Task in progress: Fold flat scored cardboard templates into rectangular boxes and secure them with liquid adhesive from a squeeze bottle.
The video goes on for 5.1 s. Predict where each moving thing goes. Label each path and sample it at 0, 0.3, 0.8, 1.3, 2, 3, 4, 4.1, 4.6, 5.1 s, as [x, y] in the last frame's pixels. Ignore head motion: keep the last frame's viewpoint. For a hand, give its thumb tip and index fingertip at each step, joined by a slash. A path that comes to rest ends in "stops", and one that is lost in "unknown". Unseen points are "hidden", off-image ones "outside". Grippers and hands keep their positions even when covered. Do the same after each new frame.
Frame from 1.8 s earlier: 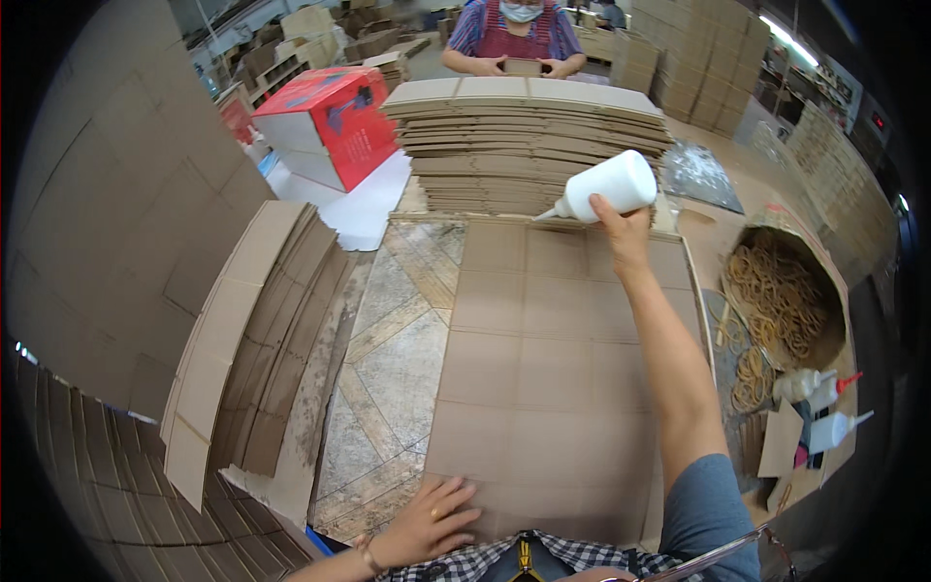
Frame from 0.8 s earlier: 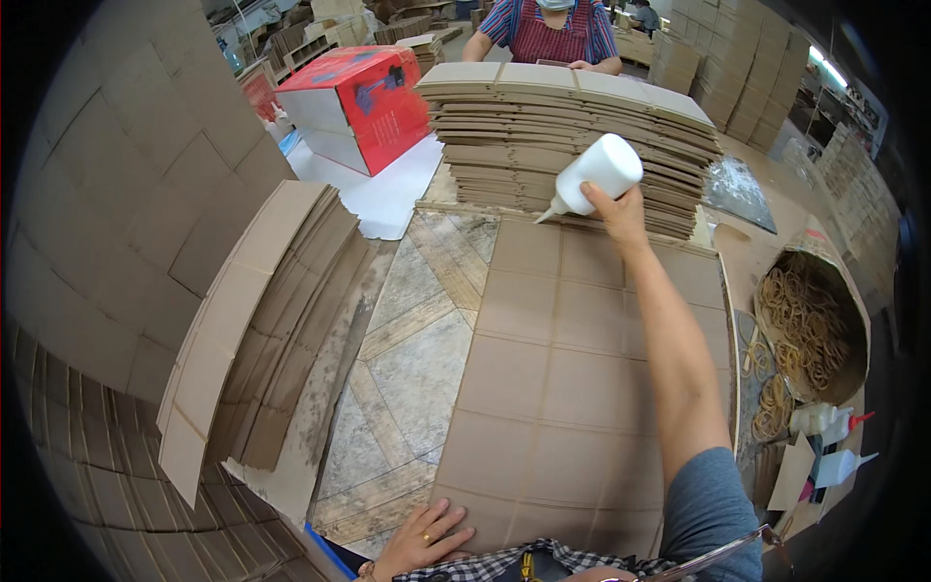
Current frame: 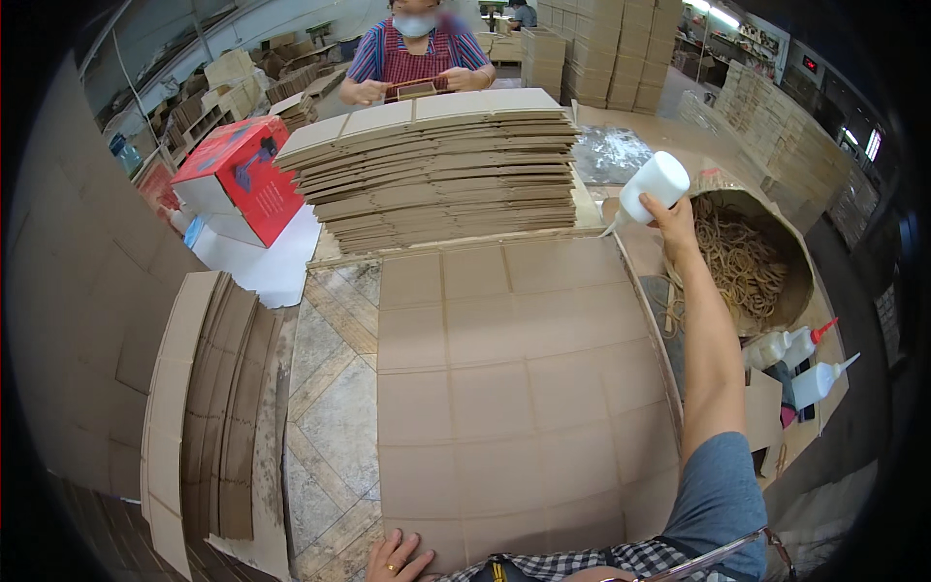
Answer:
large white glue squeeze bottle: [652, 188] [648, 186] [457, 254] [431, 252] [673, 231] [439, 318] [696, 283] [711, 282] [695, 293] [472, 383]
left hand: [425, 573]/[432, 552] [431, 575]/[434, 552] [445, 575]/[439, 552] [447, 575]/[441, 553] [440, 576]/[433, 554] [453, 579]/[442, 551] [446, 579]/[434, 554] [445, 578]/[432, 553] [448, 580]/[436, 554] [455, 579]/[442, 551]
right hand: [642, 198]/[652, 185] [629, 198]/[657, 178] [444, 270]/[460, 248] [417, 272]/[430, 252] [668, 241]/[674, 228] [429, 350]/[440, 312] [691, 299]/[698, 278] [709, 297]/[713, 279] [695, 318]/[705, 277] [470, 419]/[479, 370]

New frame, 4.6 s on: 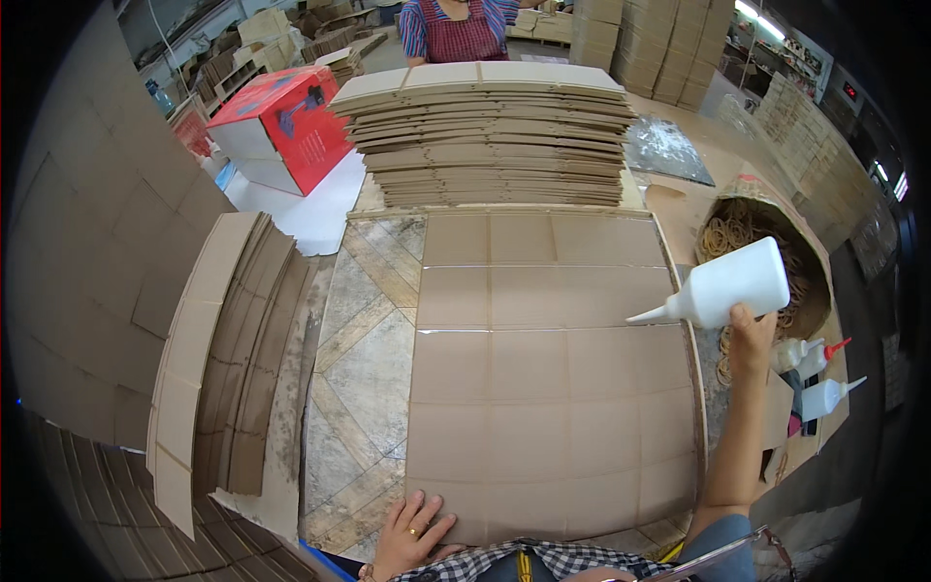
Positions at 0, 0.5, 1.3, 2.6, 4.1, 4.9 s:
large white glue squeeze bottle: [732, 285] [521, 343] [555, 358] [632, 422] [762, 412] [750, 340]
left hand: [457, 548]/[450, 520] [467, 547]/[458, 517] [467, 548]/[459, 518] [477, 545]/[477, 518] [467, 538]/[467, 519] [472, 539]/[470, 518]
right hand: [731, 308]/[741, 272] [516, 379]/[527, 331] [547, 407]/[557, 342] [626, 463]/[640, 404] [750, 442]/[770, 397] [752, 343]/[761, 329]

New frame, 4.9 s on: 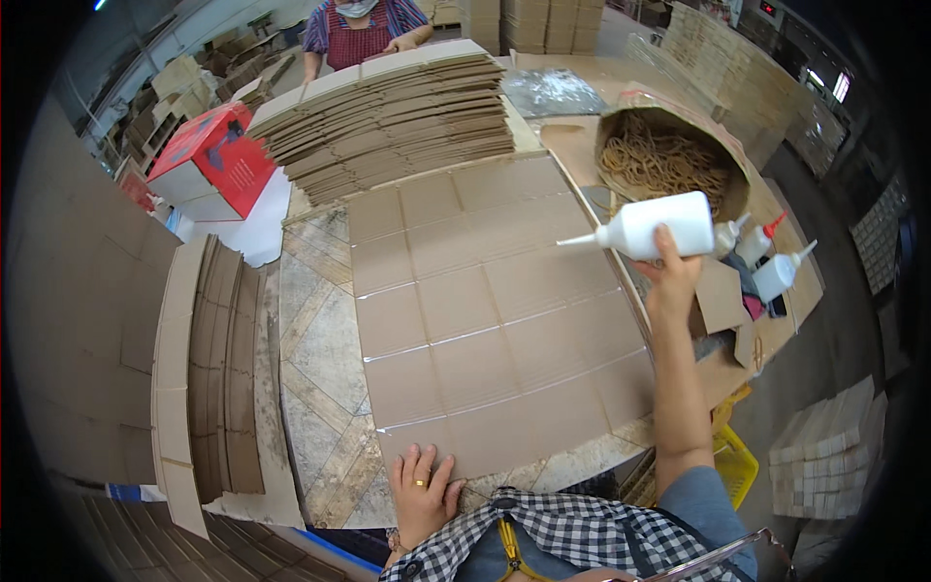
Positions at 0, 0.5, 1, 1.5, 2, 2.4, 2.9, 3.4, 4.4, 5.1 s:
large white glue squeeze bottle: [660, 227] [561, 148] [551, 141] [612, 244] [683, 440] [730, 392] [526, 177] [491, 145] [528, 207] [622, 445]
right hand: [659, 226]/[672, 216] [543, 146]/[584, 142] [534, 142]/[574, 135] [594, 250]/[629, 230] [658, 458]/[697, 429] [728, 413]/[745, 385] [507, 175]/[540, 164] [468, 151]/[513, 135] [505, 219]/[551, 191] [592, 468]/[624, 433]

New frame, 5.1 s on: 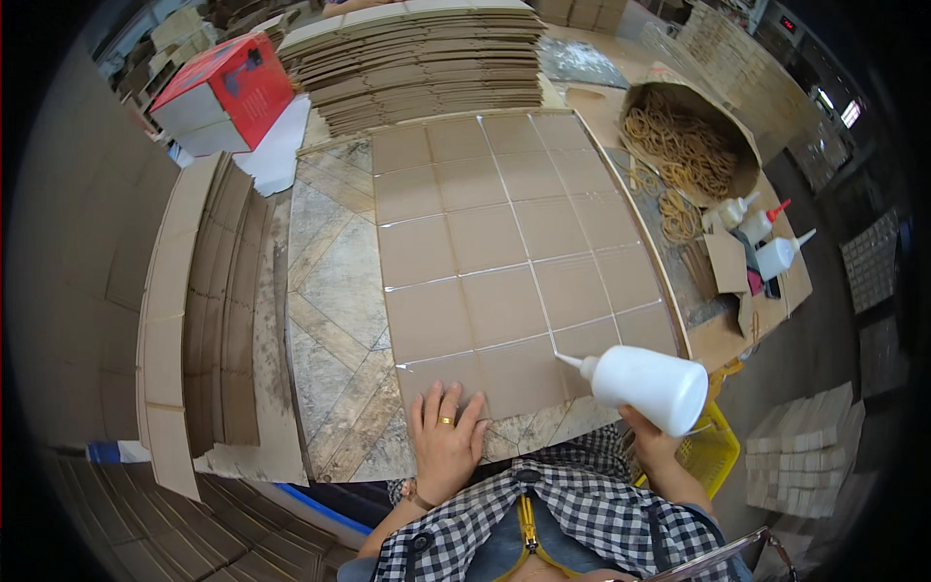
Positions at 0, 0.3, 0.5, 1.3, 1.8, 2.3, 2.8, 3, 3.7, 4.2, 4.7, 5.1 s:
large white glue squeeze bottle: [646, 387] [671, 417] [691, 344] [494, 112] [478, 109] [523, 220] [586, 391] [600, 413] [699, 323] [714, 232] [643, 135] [620, 111]
left hand: [483, 425]/[479, 398] [481, 422]/[476, 396] [480, 423]/[476, 397] [475, 430]/[465, 403] [473, 435]/[467, 406] [470, 426]/[463, 401] [467, 427]/[461, 402] [465, 426]/[459, 401] [458, 430]/[453, 403] [459, 433]/[446, 403] [457, 436]/[443, 408] [464, 439]/[447, 404]
right hand: [616, 411]/[647, 375] [650, 445]/[678, 401] [688, 364]/[699, 332] [473, 107]/[515, 109] [458, 111]/[501, 98] [500, 236]/[536, 206] [555, 417]/[566, 381] [571, 458]/[574, 423] [729, 336]/[707, 309] [715, 227]/[721, 226] [628, 126]/[661, 137] [600, 105]/[639, 111]

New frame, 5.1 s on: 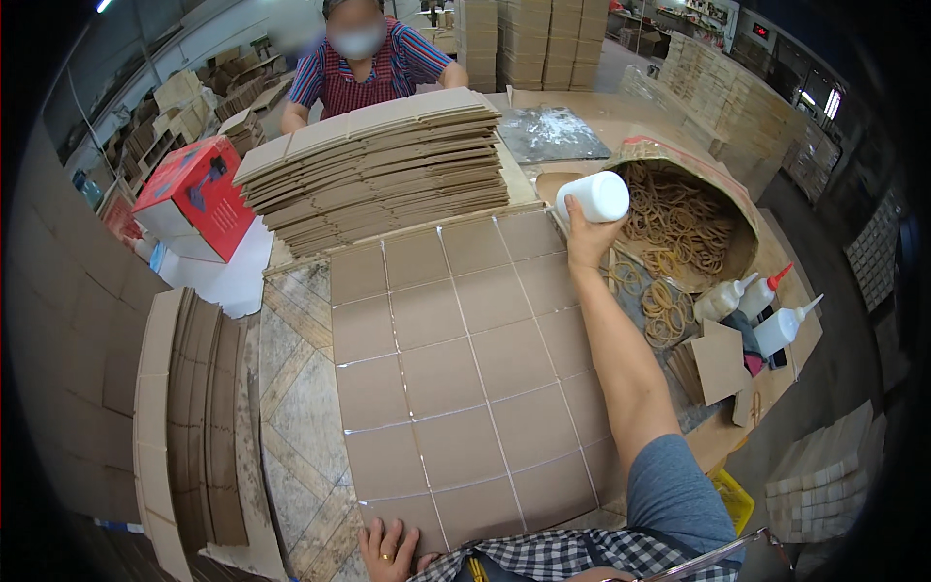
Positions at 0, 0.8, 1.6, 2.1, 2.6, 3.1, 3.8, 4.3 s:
large white glue squeeze bottle: [592, 199] [617, 237] [672, 354] [700, 429] [720, 501] [754, 508] [768, 375] [769, 364]
left hand: [434, 555]/[414, 527] [431, 552]/[415, 528] [426, 548]/[412, 527] [420, 546]/[409, 524] [418, 543]/[406, 522] [413, 541]/[404, 520] [411, 545]/[395, 521] [410, 546]/[406, 521]
right hand: [569, 197]/[615, 193] [595, 236]/[640, 231] [647, 354]/[687, 336] [670, 433]/[711, 408] [689, 502]/[729, 476] [739, 514]/[762, 491] [776, 391]/[763, 366] [762, 386]/[748, 367]

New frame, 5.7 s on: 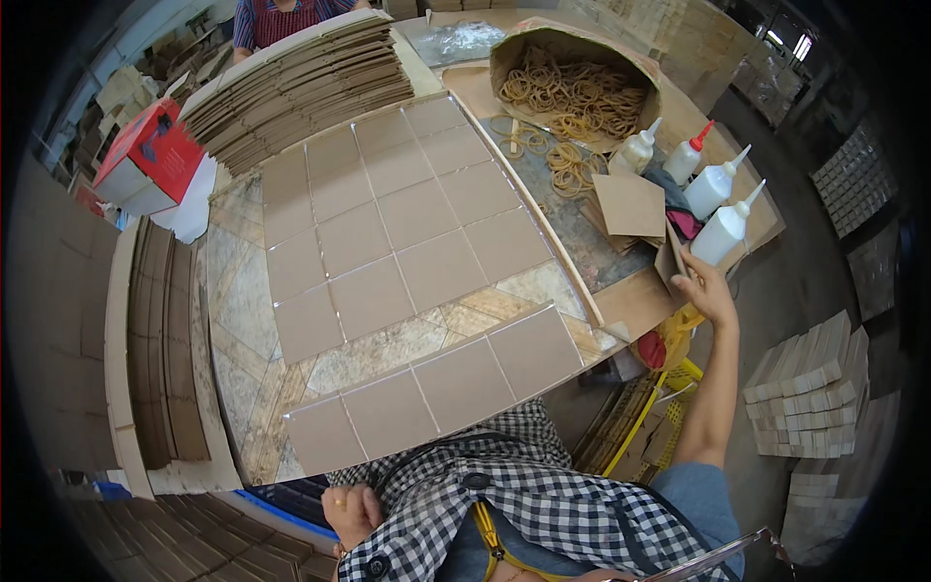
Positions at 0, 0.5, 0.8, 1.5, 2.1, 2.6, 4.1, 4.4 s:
scored cardboard strip: [428, 400] [429, 399] [433, 401] [434, 398] [432, 399] [434, 407] [442, 409] [448, 378]
small square cardboard piece: [671, 259] [521, 308] [362, 399] [361, 412] [370, 409] [367, 398] [663, 266] [663, 266]
left hand: [369, 492]/[360, 486] [325, 471]/[353, 477] [333, 465]/[359, 470] [339, 463]/[365, 472] [341, 464]/[366, 471] [342, 466]/[368, 474] [371, 470]/[330, 401] [386, 425]/[344, 356]
right hand: [677, 281]/[685, 251] [559, 315]/[539, 301] [420, 395]/[398, 384] [401, 428]/[376, 414] [399, 430]/[377, 418] [399, 398]/[382, 394] [568, 391]/[567, 390] [538, 387]/[545, 348]

